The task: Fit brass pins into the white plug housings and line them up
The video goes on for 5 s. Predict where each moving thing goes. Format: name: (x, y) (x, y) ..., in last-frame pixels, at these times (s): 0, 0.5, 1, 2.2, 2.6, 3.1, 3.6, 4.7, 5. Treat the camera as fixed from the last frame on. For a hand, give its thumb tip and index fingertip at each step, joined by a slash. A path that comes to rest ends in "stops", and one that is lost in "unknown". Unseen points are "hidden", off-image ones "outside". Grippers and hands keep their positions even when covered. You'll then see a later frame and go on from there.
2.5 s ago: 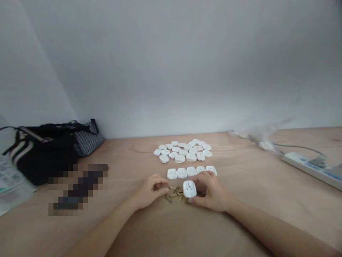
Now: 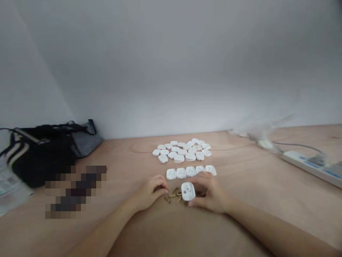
brass pin: (171, 195) (178, 187) (183, 189) (184, 189) (180, 186) (181, 188) hidden hidden hidden
brass pin: hidden hidden hidden hidden (193, 192) (193, 185) (188, 191) (188, 190) hidden
left hand: (168, 190)/(169, 192) (177, 187)/(181, 186) (180, 189)/(182, 187) (189, 210)/(186, 188) (184, 203)/(183, 184) (185, 204)/(184, 186) (184, 204)/(184, 184) (186, 202)/(186, 184) (189, 205)/(188, 184)
right hand: (189, 207)/(186, 186) (189, 207)/(184, 184) (188, 211)/(182, 186) (187, 213)/(182, 185) (194, 193)/(194, 193) (197, 184)/(190, 184) (191, 192)/(192, 195) (191, 189)/(195, 200) (189, 189)/(194, 199)

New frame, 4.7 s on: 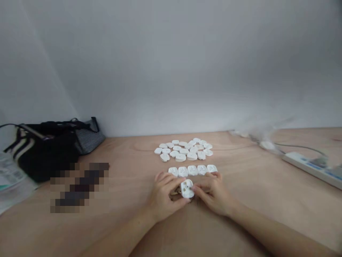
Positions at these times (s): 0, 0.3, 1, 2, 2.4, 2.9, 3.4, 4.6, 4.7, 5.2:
white plug housing: (187, 188) (187, 191) (161, 173) stops
white plug housing: (173, 171) (173, 171) (173, 171) (190, 192) (191, 191) (191, 191) (189, 193) (193, 185) stops
brass pin: hidden hidden hidden hidden hidden (175, 195) (185, 192) (190, 184) stops
left hand: (188, 200)/(188, 182) (191, 203)/(190, 183) (163, 180)/(164, 167) (190, 207)/(193, 173) (181, 205)/(181, 195) (174, 196)/(173, 200) (183, 192)/(183, 190) (183, 199)/(185, 197) (181, 201)/(184, 199) (180, 202)/(182, 204)
right hand: (193, 187)/(197, 198) (191, 187)/(196, 197) (195, 184)/(195, 188) (192, 209)/(186, 182) (193, 204)/(188, 185) (192, 204)/(188, 185) (190, 209)/(186, 187) (194, 197)/(193, 179) (193, 197)/(193, 179) (193, 199)/(190, 181)

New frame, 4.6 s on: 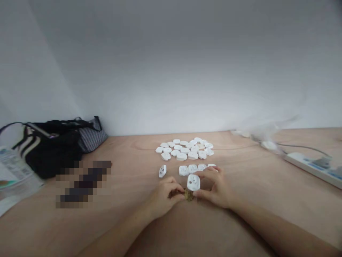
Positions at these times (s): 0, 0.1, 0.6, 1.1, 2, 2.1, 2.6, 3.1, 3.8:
white plug housing: (193, 183) (194, 183) (192, 184) (190, 191) (189, 193) (189, 193) (190, 193) (190, 191) (187, 189)
brass pin: (191, 182) (191, 182) (189, 184) (186, 191) (186, 193) (186, 193) hidden hidden hidden
brass pin: hidden hidden (183, 195) (183, 184) (186, 187) (186, 188) (187, 187) (188, 186) (185, 184)
left hand: (184, 196)/(186, 195) (182, 198)/(184, 196) (180, 199)/(182, 201) (180, 184)/(184, 183) (184, 186)/(184, 189) (184, 186)/(183, 189) (188, 185)/(183, 188) (193, 209)/(190, 183) (189, 201)/(187, 184)
right hand: (194, 194)/(194, 177) (194, 194)/(193, 177) (193, 197)/(191, 179) (191, 206)/(186, 183) (191, 211)/(186, 186) (190, 211)/(185, 186) (189, 208)/(186, 185) (192, 206)/(186, 182) (200, 201)/(201, 199)

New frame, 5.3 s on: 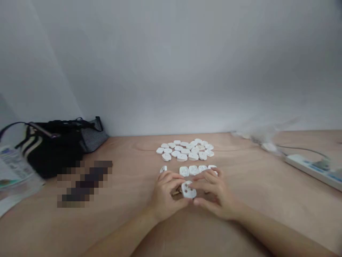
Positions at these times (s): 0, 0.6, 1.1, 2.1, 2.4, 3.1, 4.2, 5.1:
white plug housing: (189, 189) (190, 190) (174, 168) stops
white plug housing: (184, 171) (184, 171) (186, 172) (188, 172) (194, 192) stops
brass pin: hidden hidden hidden hidden hidden (175, 195) (186, 188) (190, 194)
left hand: (190, 199)/(188, 185) (188, 203)/(183, 174) (166, 177)/(165, 160) (179, 187)/(186, 185) (178, 187)/(184, 185) (175, 180)/(182, 178) (183, 186)/(187, 188) (187, 194)/(194, 196)
right hand: (195, 201)/(189, 184) (191, 203)/(191, 185) (174, 174)/(175, 166) (187, 182)/(187, 170) (193, 205)/(189, 186) (192, 207)/(190, 190) stops

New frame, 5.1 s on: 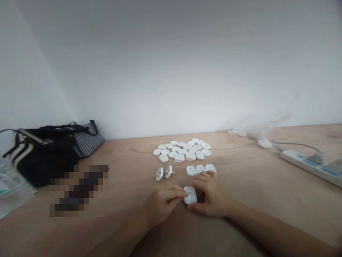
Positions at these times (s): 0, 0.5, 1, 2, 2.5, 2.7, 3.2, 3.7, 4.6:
left hand: (184, 196)/(191, 198) (185, 197)/(192, 199) (186, 199)/(194, 190) (177, 199)/(177, 188) (171, 187)/(170, 191) (177, 188)/(176, 192) (182, 191)/(181, 196) (188, 194)/(182, 190) (184, 204)/(187, 187)
right hand: (188, 211)/(188, 192) (188, 210)/(188, 192) (189, 208)/(185, 186) (191, 204)/(190, 186) (190, 205)/(189, 187) (190, 207)/(188, 188) (188, 212)/(184, 191) (187, 212)/(183, 188) (203, 201)/(203, 193)

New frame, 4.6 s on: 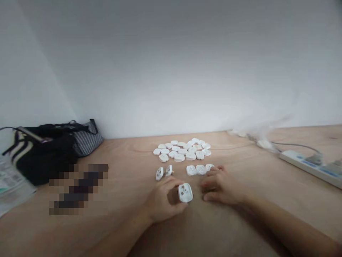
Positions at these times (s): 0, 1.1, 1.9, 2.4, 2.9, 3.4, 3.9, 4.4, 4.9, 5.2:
white plug housing: (185, 193) (187, 195) (187, 194) (187, 192) (187, 192) (190, 193) (179, 170) stops
white plug housing: (191, 171) (191, 171) (191, 171) (191, 171) (191, 171) (191, 171) (191, 171) (191, 171) (195, 180) (193, 187)
brass pin: (205, 192) (191, 192) (189, 193) (189, 191) (191, 191) (192, 192) hidden hidden hidden hidden
left hand: (183, 203)/(187, 187) (187, 205)/(188, 188) (187, 204)/(187, 187) (187, 202)/(188, 185) (187, 202)/(187, 185) (189, 208)/(186, 184) (182, 197)/(188, 192) (180, 192)/(184, 192) (179, 189)/(180, 192) (180, 189)/(184, 191)
right hand: (203, 200)/(203, 192) (190, 190)/(195, 192) (192, 191)/(193, 194) (191, 204)/(189, 180) (192, 208)/(186, 189) (192, 206)/(191, 186) (178, 175)/(179, 166) (192, 177)/(190, 167) (196, 188)/(197, 177) (195, 197)/(196, 183)

